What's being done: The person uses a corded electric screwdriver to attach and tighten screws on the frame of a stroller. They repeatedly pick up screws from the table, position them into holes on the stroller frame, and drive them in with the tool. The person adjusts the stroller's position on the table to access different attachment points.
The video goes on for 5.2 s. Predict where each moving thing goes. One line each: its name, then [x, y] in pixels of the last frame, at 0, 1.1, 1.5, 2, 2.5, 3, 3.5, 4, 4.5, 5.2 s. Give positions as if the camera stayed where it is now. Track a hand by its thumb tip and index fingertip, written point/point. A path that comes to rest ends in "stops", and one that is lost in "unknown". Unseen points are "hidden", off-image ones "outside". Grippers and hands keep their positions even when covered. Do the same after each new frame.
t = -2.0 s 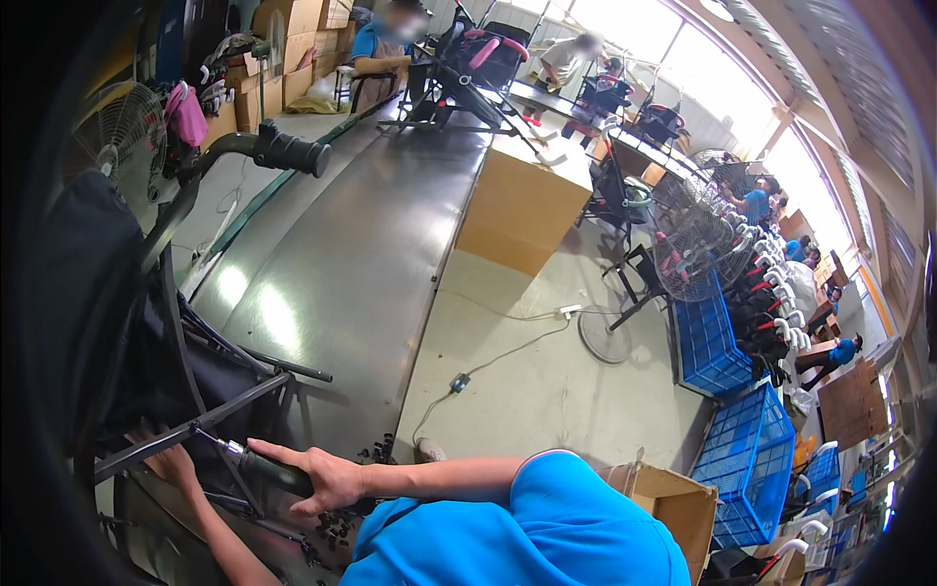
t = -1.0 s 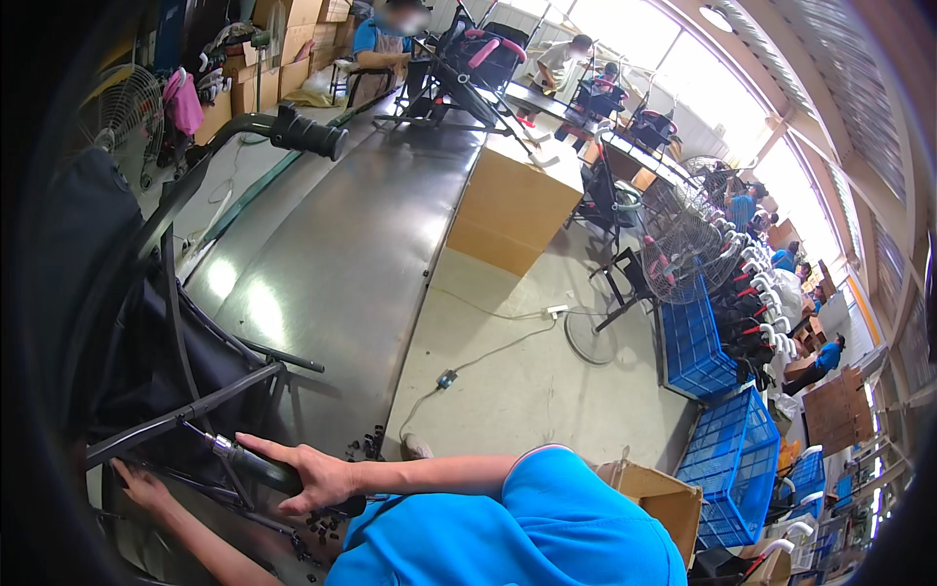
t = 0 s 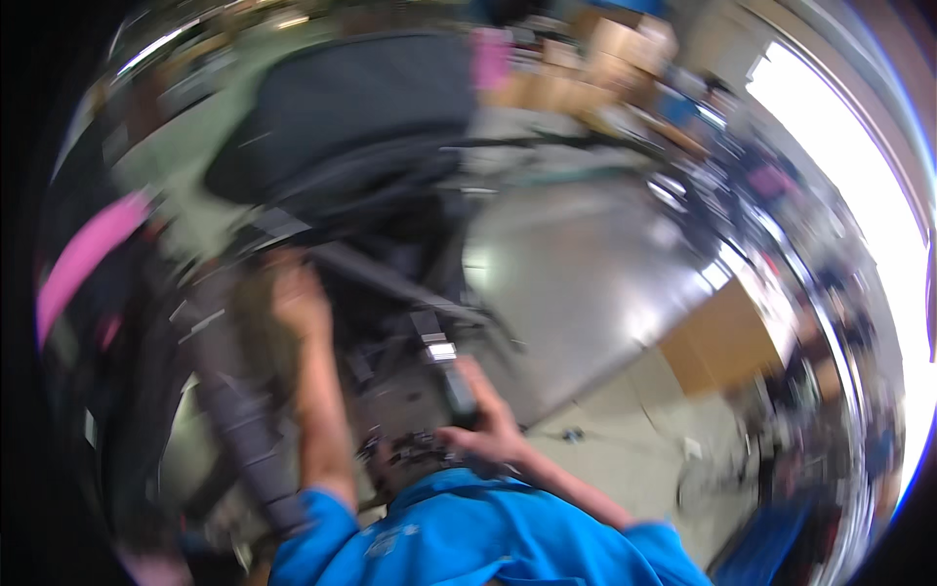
green corded electric screwdriver: [454, 384] [410, 389] [418, 387] [349, 350] [342, 349] [332, 343] [360, 337] [676, 133] [684, 184] [676, 410]
black stroller with pink bar: [373, 212] [374, 205] [369, 206] [376, 204] [378, 206] [371, 201] [371, 202] [381, 209] [425, 246] [544, 271]
small black screw: hidden [363, 308] [373, 306] [305, 274] hidden hidden hidden hidden hidden hidden
right hand: [443, 432]/[457, 363] [401, 424]/[414, 341] [408, 420]/[424, 340] [338, 372]/[356, 308] [325, 358]/[349, 306] [321, 342]/[334, 310] [355, 359]/[362, 298] [653, 141]/[670, 88] [686, 178]/[668, 161] [684, 410]/[666, 376]

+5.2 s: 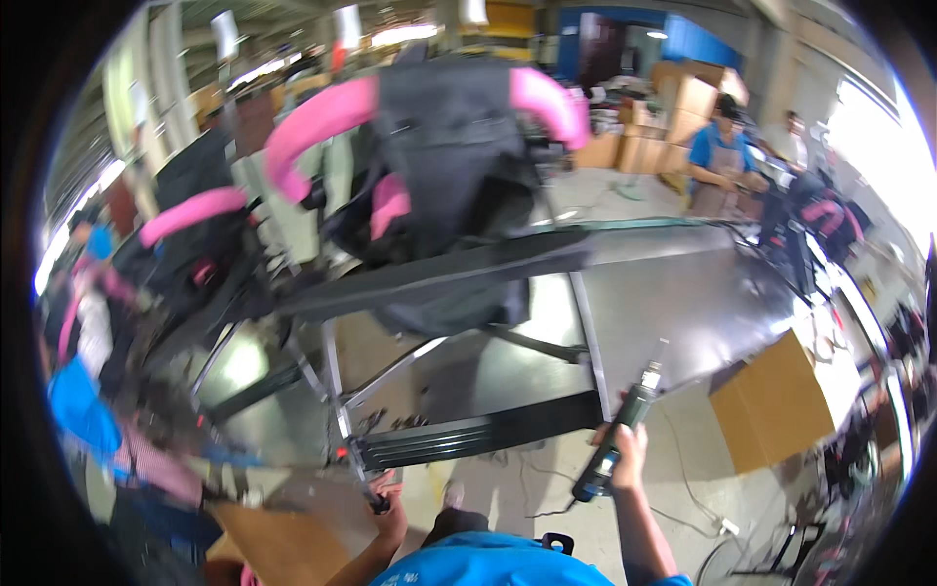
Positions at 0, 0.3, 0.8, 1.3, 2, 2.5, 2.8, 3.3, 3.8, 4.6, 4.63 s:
green corded electric screwdriver: [621, 431] [598, 305] [645, 320] [718, 343] [593, 376] [323, 385] [309, 381] [398, 339] [480, 358] [574, 391] [576, 393]
black stroller with pink bar: [439, 249] [426, 188] [537, 200] [661, 235] [695, 206] stops
black stroller with pink bar: [205, 278] [205, 278] [205, 278] [205, 278] [205, 278] [205, 278] [205, 278] [264, 257] [333, 273] [410, 227] [411, 219]
left hand: [391, 490]/[383, 478] [433, 434]/[412, 402] [475, 296]/[462, 287] [595, 340]/[591, 339] [488, 379]/[486, 375] [290, 484]/[288, 477] [247, 479]/[242, 476] [272, 434]/[284, 438] [328, 453]/[334, 453] [351, 447]/[362, 457] [349, 442]/[359, 452]
right hand: [621, 428]/[622, 396] [586, 305]/[591, 293] [644, 313]/[643, 308] [725, 332]/[719, 334] [581, 371]/[573, 367] [322, 397]/[327, 391] [307, 394]/[310, 391] [387, 341]/[388, 335] [473, 360]/[473, 365] [565, 392]/[569, 373] [567, 391]/[573, 370]

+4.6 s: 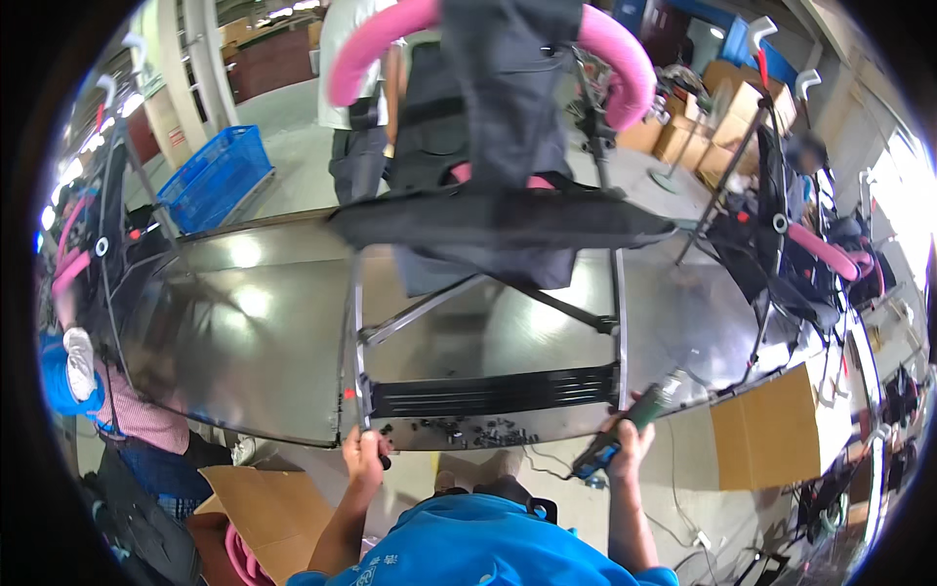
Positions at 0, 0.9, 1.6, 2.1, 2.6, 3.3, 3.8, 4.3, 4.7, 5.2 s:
green corded electric screwdriver: [628, 423] [681, 319] [632, 151] hidden hidden [523, 465] [567, 448] [639, 415] [653, 388] [636, 352]
black stroller with pink bar: [490, 190] [482, 165] [473, 173] [459, 183] [481, 178] [479, 186] stops
small black screw: hidden hidden hidden hidden hidden hidden hidden [599, 354] [637, 309] [628, 276]
left hand: [368, 430]/[378, 442] [363, 413]/[348, 348] [308, 226]/[322, 204] [324, 208]/[318, 200] [331, 196]/[333, 197] [441, 414]/[443, 409] [507, 377]/[507, 380] [595, 346]/[599, 350] [629, 291]/[630, 290] [568, 182]/[570, 179]
right hand: [622, 422]/[627, 395] [645, 342]/[695, 312] [640, 188]/[660, 148] unknown

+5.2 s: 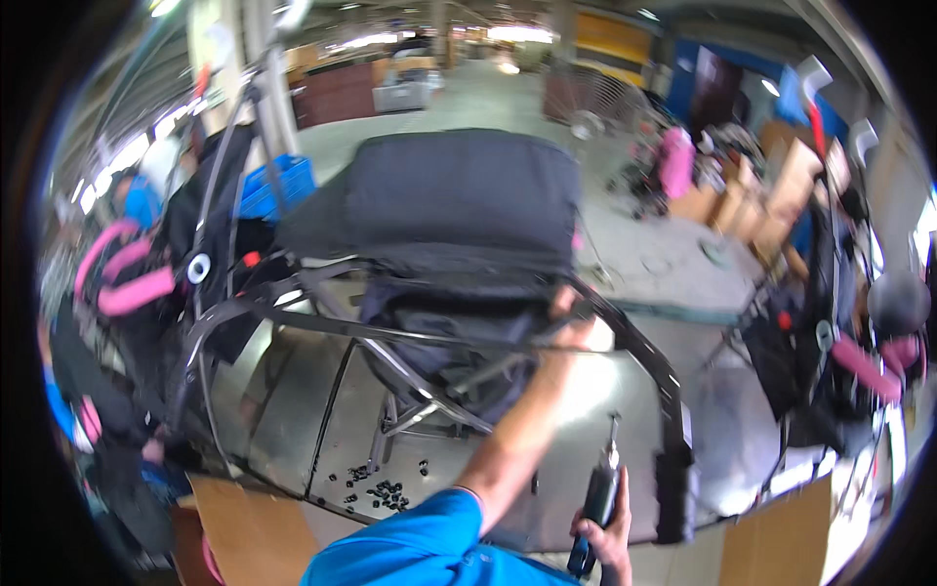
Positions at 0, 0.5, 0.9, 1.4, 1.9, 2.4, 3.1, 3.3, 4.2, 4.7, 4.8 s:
green corded electric screwdriver: [597, 504] [637, 445] [618, 385] [612, 303] [600, 308] [624, 364] [595, 401] [575, 393] [566, 390] [566, 437] [561, 466]
small black screw: [613, 418] [664, 365] [661, 303] [656, 250] [646, 263] [672, 308] [607, 317] [575, 313] hidden hidden hidden
left hand: [574, 290]/[579, 285] [619, 318]/[613, 309] [589, 322]/[582, 315] [582, 308]/[577, 303] [563, 320]/[557, 322] [559, 305]/[550, 302] [568, 315]/[564, 310] [566, 306]/[562, 304] [563, 296]/[565, 300] [539, 428]/[545, 410] [498, 482]/[502, 467]
right hand: [583, 523]/[613, 477] [631, 458]/[647, 428] [640, 340]/[628, 326] [625, 302]/[611, 294] [600, 311]/[591, 310] [624, 352]/[608, 350] [574, 424]/[616, 376] [556, 416]/[600, 360] [560, 381]/[579, 364] [545, 436]/[587, 396] [543, 459]/[580, 426]

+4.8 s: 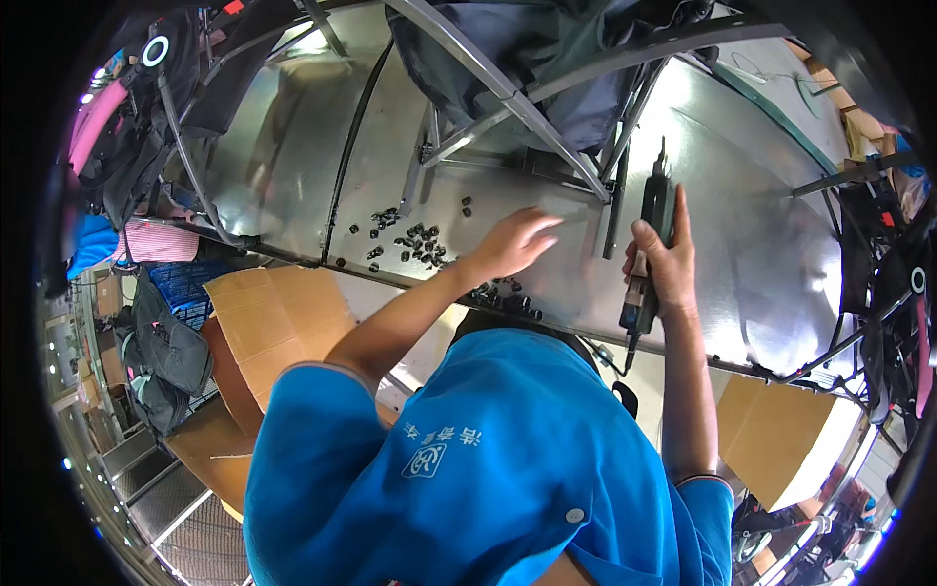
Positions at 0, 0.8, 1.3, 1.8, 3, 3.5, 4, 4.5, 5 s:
green corded electric screwdriver: [653, 234] [628, 307] [616, 276] [615, 263] [690, 276] [715, 282] [718, 273] [721, 274] [699, 191]
black stroller with pink bar: [527, 51] [527, 51] [527, 51] [527, 51] outside outside [518, 34] stops
small black screw: hidden hidden hidden hidden [742, 162] [775, 190] [781, 182] [780, 180] [704, 81]
left hand: [557, 239]/[564, 219] [511, 265]/[506, 263] [564, 211]/[559, 195] [601, 167]/[600, 159] [673, 84]/[669, 72] [673, 62]/[678, 74] [637, 46]/[647, 50] [666, 65]/[665, 66] [651, 64]/[643, 66]
right hand: [635, 219]/[681, 185] [616, 297]/[644, 255] [603, 292]/[617, 252] [600, 298]/[615, 249] [659, 288]/[731, 240] [689, 289]/[751, 257] [698, 275]/[752, 249] [705, 269]/[757, 244] [673, 202]/[724, 150]

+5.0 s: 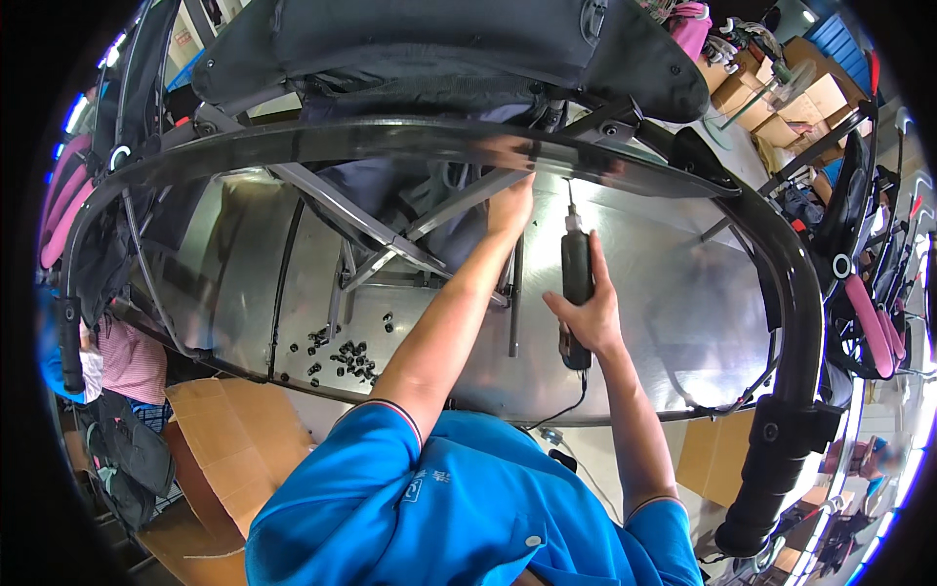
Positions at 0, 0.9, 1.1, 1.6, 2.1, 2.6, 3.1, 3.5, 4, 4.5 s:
green corded electric screwdriver: [575, 281] [567, 259] [569, 258] [562, 249] [570, 280] [542, 387] [505, 438] [482, 417] [408, 388] [411, 378]
small black screw: hidden hidden hidden hidden hidden hidden [452, 351] [439, 324] [380, 293] [423, 245]
left hand: [527, 170]/[522, 172] [528, 171]/[525, 172] [527, 163]/[525, 162] [537, 145]/[531, 139] [504, 281]/[508, 261] [446, 401]/[444, 399] [444, 348]/[446, 347] [430, 319]/[433, 317] [372, 275]/[376, 276] [365, 179]/[370, 170]
right hand: [552, 298]/[597, 236] [542, 275]/[576, 204] [547, 272]/[576, 202] [531, 263]/[571, 189] [548, 273]/[579, 226] [542, 374]/[554, 344] [486, 466]/[507, 394] [466, 452]/[483, 375] [387, 413]/[416, 331] [377, 397]/[460, 337]

